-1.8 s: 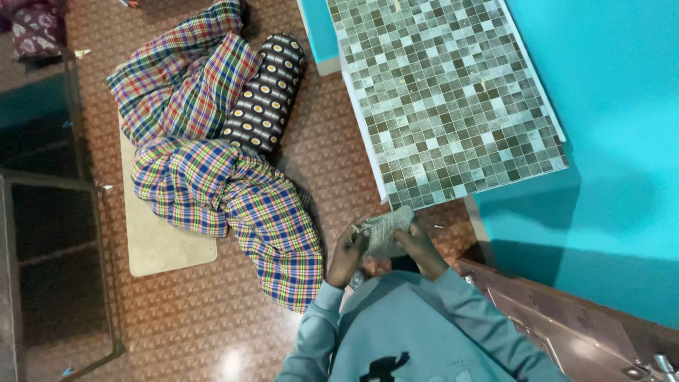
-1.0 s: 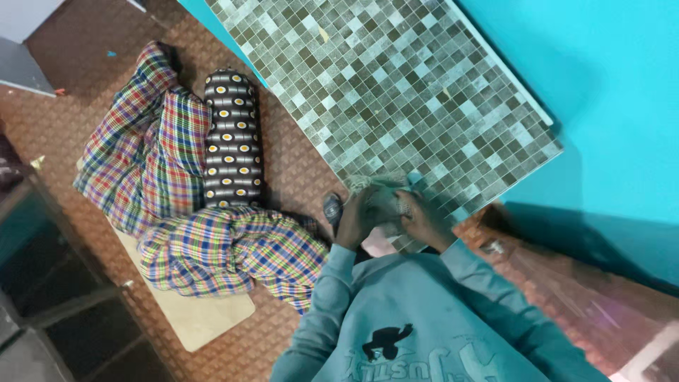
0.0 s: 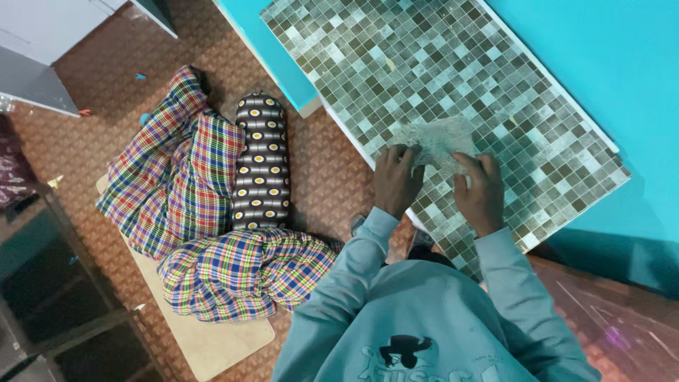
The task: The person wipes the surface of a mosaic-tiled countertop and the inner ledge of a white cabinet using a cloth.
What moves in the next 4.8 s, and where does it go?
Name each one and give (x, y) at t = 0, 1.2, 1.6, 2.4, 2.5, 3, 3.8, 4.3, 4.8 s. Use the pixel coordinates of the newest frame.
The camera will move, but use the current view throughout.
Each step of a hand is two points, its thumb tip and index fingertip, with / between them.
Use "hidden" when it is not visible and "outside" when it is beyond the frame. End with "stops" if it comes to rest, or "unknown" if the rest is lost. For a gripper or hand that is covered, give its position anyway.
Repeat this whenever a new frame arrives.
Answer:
gray woven cloth: (439, 144) (469, 222) (469, 242) (599, 184) (608, 179) (580, 206) (529, 229) (529, 227) (512, 263)
left hand: (421, 168)/(418, 149) (478, 250)/(468, 227) (479, 270)/(467, 248) (610, 211)/(599, 188) (616, 210)/(607, 186) (593, 232)/(580, 210) (548, 250)/(528, 232) (545, 248)/(526, 231) (535, 287)/(514, 269)
right hand: (458, 178)/(458, 157) (484, 250)/(479, 229) (486, 267)/(478, 245) (611, 207)/(607, 187) (617, 206)/(616, 184) (590, 228)/(586, 206) (554, 247)/(541, 229) (552, 246)/(540, 227) (541, 288)/(523, 266)

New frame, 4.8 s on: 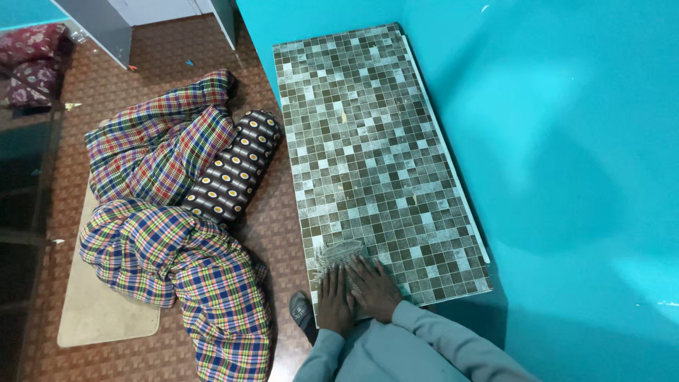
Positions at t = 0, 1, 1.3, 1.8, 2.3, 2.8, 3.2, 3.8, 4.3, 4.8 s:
gray woven cloth: (343, 261) (386, 242) (366, 250) (371, 235) (380, 235) (381, 262) (376, 244) (354, 252) (350, 251) (333, 239)
left hand: (351, 292)/(342, 267) (389, 270)/(382, 244) (373, 279)/(362, 255) (376, 262)/(367, 237) (384, 263)/(377, 238) (387, 295)/(378, 267) (381, 273)/(374, 247) (358, 287)/(345, 258) (350, 281)/(342, 253) (321, 265)/(324, 238)
right hand: (354, 293)/(350, 267) (390, 270)/(393, 249) (375, 281)/(374, 257) (378, 264)/(381, 241) (388, 264)/(389, 242) (392, 298)/(394, 270) (385, 279)/(388, 254) (360, 285)/(363, 258) (355, 284)/(358, 258) (325, 267)/(340, 248)

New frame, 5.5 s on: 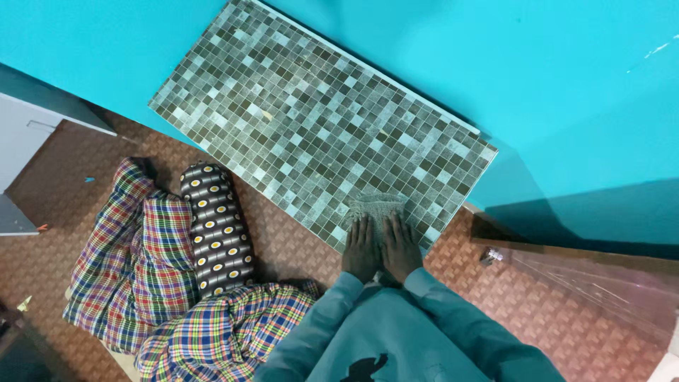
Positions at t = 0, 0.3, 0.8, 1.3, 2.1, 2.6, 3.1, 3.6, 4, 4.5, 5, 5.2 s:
gray woven cloth: (378, 213) (393, 190) (378, 196) (304, 192) (383, 102) (391, 89) (380, 103) (349, 146) (352, 137) (384, 90) (385, 83) (385, 82)
left hand: (378, 244)/(369, 219) (392, 218)/(383, 193) (365, 213)/(374, 189) (284, 217)/(295, 192) (370, 122)/(380, 97) (378, 106)/(389, 83) (366, 125)/(374, 102) (329, 163)/(339, 146) (334, 155)/(348, 135) (369, 112)/(379, 88) (374, 100)/(384, 77) (371, 102)/(380, 78)
right hand: (383, 243)/(388, 218) (395, 219)/(402, 197) (367, 224)/(385, 206) (283, 217)/(305, 203) (369, 121)/(388, 111) (378, 103)/(398, 93) (365, 124)/(383, 109) (330, 165)/(350, 158) (334, 154)/(358, 145) (369, 105)/(387, 94) (375, 93)/(393, 82) (372, 99)/(389, 87)

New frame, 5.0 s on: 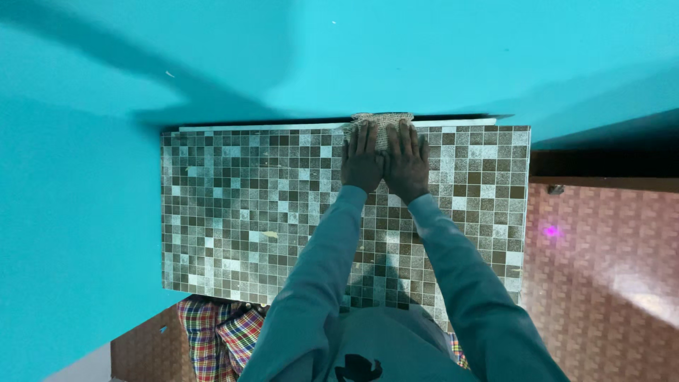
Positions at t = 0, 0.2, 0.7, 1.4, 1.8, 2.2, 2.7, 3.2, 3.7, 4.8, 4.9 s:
gray woven cloth: (381, 131) (380, 131) (387, 216) (329, 307) (307, 342) (250, 331) (234, 331) (240, 317) (249, 315) (456, 347) (465, 344)
left hand: (380, 154)/(373, 124) (379, 159)/(370, 128) (385, 249)/(378, 215) (327, 334)/(322, 308) (298, 369)/(294, 345) (254, 355)/(240, 331) (239, 362)/(222, 339) (248, 344)/(231, 322) (267, 346)/(240, 317) outside/(449, 351) (451, 366)/(462, 346)
right hand: (381, 153)/(391, 126) (383, 163)/(391, 135) (390, 250)/(402, 223) (329, 336)/(345, 313) (307, 368)/(322, 345) (259, 361)/(264, 335) (252, 364)/(244, 335) (258, 371)/(249, 328) (261, 353)/(253, 332) (447, 380)/(473, 361) (459, 374)/(483, 359)

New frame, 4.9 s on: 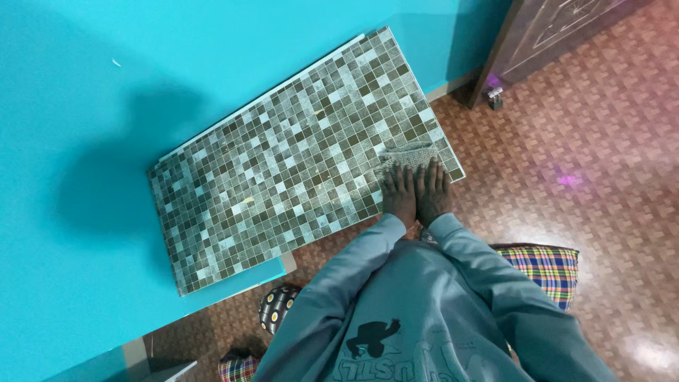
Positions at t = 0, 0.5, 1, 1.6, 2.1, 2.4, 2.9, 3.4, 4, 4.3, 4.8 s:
gray woven cloth: (410, 163) (418, 155) (412, 160) (405, 163) (362, 187) (315, 207) (303, 208) (299, 204) (328, 193) (360, 171) (363, 164)
left hand: (413, 195)/(407, 166) (417, 196)/(414, 163) (415, 186)/(410, 168) (409, 195)/(407, 173) (367, 220)/(364, 197) (317, 246)/(311, 221) (314, 245)/(302, 221) (319, 237)/(302, 214) (347, 211)/(329, 196) (378, 197)/(362, 177) (375, 194)/(363, 171)
right hand: (417, 191)/(424, 164) (421, 187)/(428, 160) (417, 189)/(422, 161) (404, 194)/(416, 161) (359, 215)/(373, 188) (321, 241)/(326, 209) (312, 232)/(313, 207) (313, 230)/(306, 202) (350, 216)/(336, 193) (381, 206)/(371, 174) (375, 204)/(372, 168)

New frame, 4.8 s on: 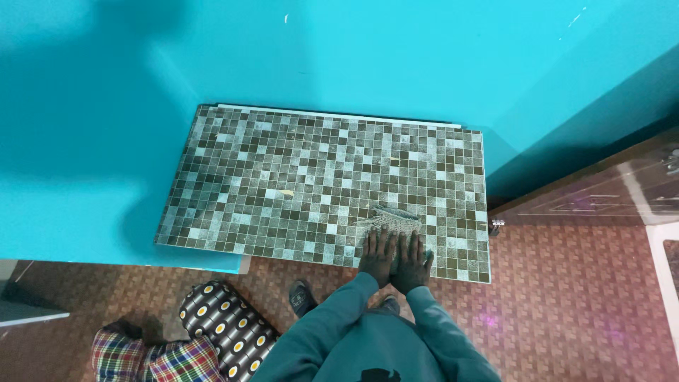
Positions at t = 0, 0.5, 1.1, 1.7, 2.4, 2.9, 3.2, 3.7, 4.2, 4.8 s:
gray woven cloth: (396, 226) (389, 235) (331, 227) (316, 223) (321, 215) (322, 211) (321, 199) (322, 190) (316, 179) (318, 174)
left hand: (392, 258)/(394, 232) (375, 263)/(386, 238) (315, 263)/(326, 234) (307, 253)/(308, 226) (314, 264)/(313, 219) (310, 265)/(318, 219) (307, 253)/(321, 206) (307, 244)/(324, 198) (305, 207)/(307, 185) (313, 185)/(312, 168)
right hand: (389, 268)/(404, 234) (372, 267)/(396, 241) (315, 258)/(338, 231) (313, 252)/(328, 228) (314, 260)/(332, 223) (305, 261)/(329, 215) (304, 246)/(327, 204) (305, 239)/(325, 196) (309, 217)/(326, 182) (316, 186)/(331, 169)

